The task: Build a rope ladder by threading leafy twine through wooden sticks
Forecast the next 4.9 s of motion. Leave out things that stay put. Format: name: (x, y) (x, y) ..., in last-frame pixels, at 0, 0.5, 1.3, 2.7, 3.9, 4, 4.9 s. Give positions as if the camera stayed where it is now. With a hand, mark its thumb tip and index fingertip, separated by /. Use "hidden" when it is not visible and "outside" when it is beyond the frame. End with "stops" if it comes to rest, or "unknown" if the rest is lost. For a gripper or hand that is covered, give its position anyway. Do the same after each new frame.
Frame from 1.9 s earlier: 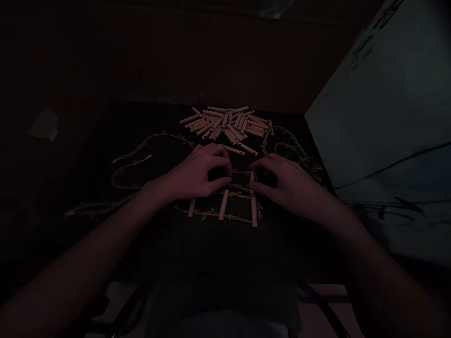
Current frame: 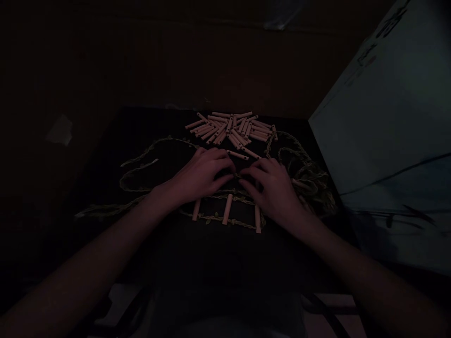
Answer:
leafy twine threaded with wooden sticks: (237, 177) (237, 178) (234, 189) (233, 189) (236, 179) (237, 179) (239, 185)
left hand: (233, 176)/(233, 174) (234, 176)/(230, 176) (230, 188)/(229, 185) (226, 190)/(222, 190) (229, 178)/(232, 175) (229, 177)/(234, 178) (236, 193)/(239, 190)
right hand: (244, 180)/(241, 174) (244, 177)/(241, 179) (241, 190)/(241, 187) (244, 191)/(244, 193) (260, 176)/(255, 168) (261, 176)/(256, 169) (260, 187)/(258, 183)

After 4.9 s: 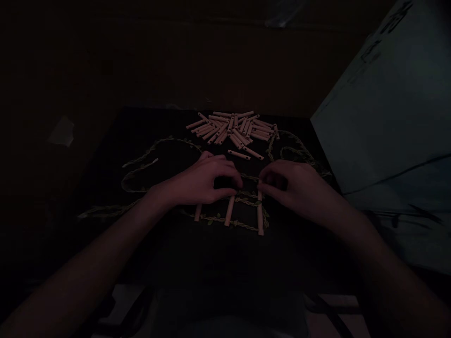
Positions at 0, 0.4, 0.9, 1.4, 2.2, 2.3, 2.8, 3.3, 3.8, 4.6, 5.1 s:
left hand: (238, 193)/(242, 190) (230, 195)/(238, 192) (227, 192)/(233, 191) (227, 192)/(232, 193) (231, 190)/(236, 188) (232, 183)/(236, 179) (233, 191)/(235, 183) (233, 192)/(235, 184) (231, 190)/(234, 189) (229, 191)/(233, 195) (226, 193)/(230, 194)
right hand: (262, 186)/(261, 182) (260, 197)/(258, 195) (255, 211)/(258, 198) (257, 210)/(259, 199) (258, 206)/(258, 198) stops

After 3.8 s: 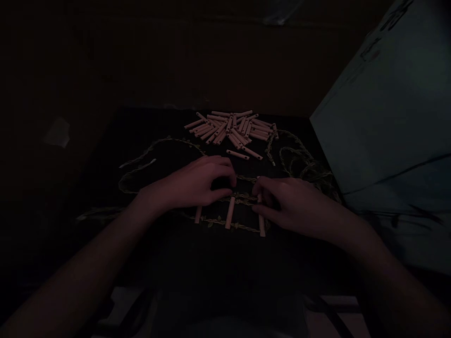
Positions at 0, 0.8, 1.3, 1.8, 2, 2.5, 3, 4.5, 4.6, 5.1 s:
right hand: (257, 206)/(256, 197) (257, 206)/(257, 197) (256, 204)/(255, 196) (237, 197)/(236, 188) (236, 196)/(236, 191) (235, 195)/(238, 192) (241, 186)/(242, 186) (238, 193)/(236, 190) (238, 195)/(236, 186) (244, 196)/(242, 189)

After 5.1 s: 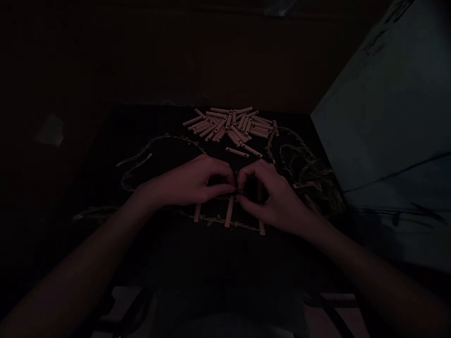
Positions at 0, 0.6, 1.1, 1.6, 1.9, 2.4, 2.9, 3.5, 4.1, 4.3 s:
leafy twine threaded with wooden sticks: (237, 190) (238, 188) (239, 185) (240, 185) (240, 185) (243, 186) (245, 183) (240, 180) (243, 181) (246, 181)
left hand: (235, 190)/(233, 194) (237, 189)/(233, 195) (237, 187)/(234, 193) (239, 188)/(239, 192) (238, 187)/(239, 191) (239, 189)/(241, 194) (240, 186)/(242, 191) (236, 185)/(236, 190) (238, 185)/(239, 190) (241, 184)/(241, 190)
right hand: (243, 195)/(242, 188) (242, 193)/(244, 181) (245, 188)/(249, 190) (246, 188)/(247, 189) (246, 188)/(246, 189) (248, 188)/(249, 190) (250, 186)/(250, 188) (240, 184)/(247, 187) (246, 182)/(244, 186) (250, 182)/(248, 187)

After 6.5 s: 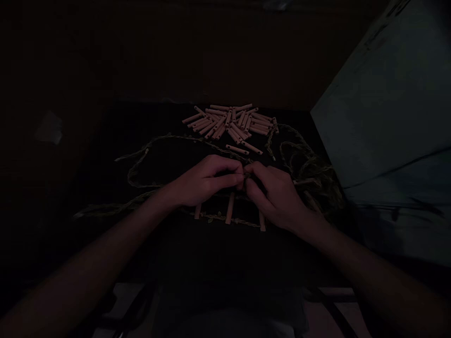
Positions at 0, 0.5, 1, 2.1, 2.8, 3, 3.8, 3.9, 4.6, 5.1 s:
left hand: (248, 179)/(235, 191) (248, 181)/(235, 193) (247, 180)/(235, 191) (240, 181)/(226, 190) (240, 182)/(235, 190) (237, 184)/(234, 190) (242, 178)/(236, 185) (242, 178)/(237, 185) (240, 179)/(237, 184) (237, 179)/(240, 180)

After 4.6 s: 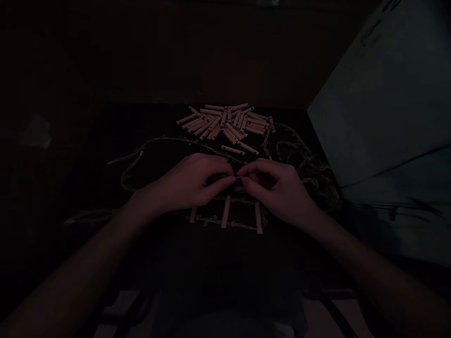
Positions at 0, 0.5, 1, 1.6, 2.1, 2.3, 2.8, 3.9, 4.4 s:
leafy twine threaded with wooden sticks: (237, 178) (235, 178) (235, 181) (234, 182) (235, 183) (236, 182) (234, 180) (241, 186) (241, 190)
left hand: (235, 181)/(233, 186) (232, 181)/(236, 182) (234, 181)/(234, 187) (233, 183)/(232, 187) (234, 183)/(232, 189) (232, 183)/(227, 188) (225, 183)/(225, 186) (229, 190)/(239, 187) (230, 191)/(242, 190)
right hand: (244, 181)/(238, 180) (235, 183)/(239, 182) (234, 188)/(238, 183) (236, 186)/(236, 183) (239, 191)/(235, 184) (245, 186)/(240, 184) (243, 188)/(245, 179) (255, 183)/(257, 181) (253, 185)/(256, 182)

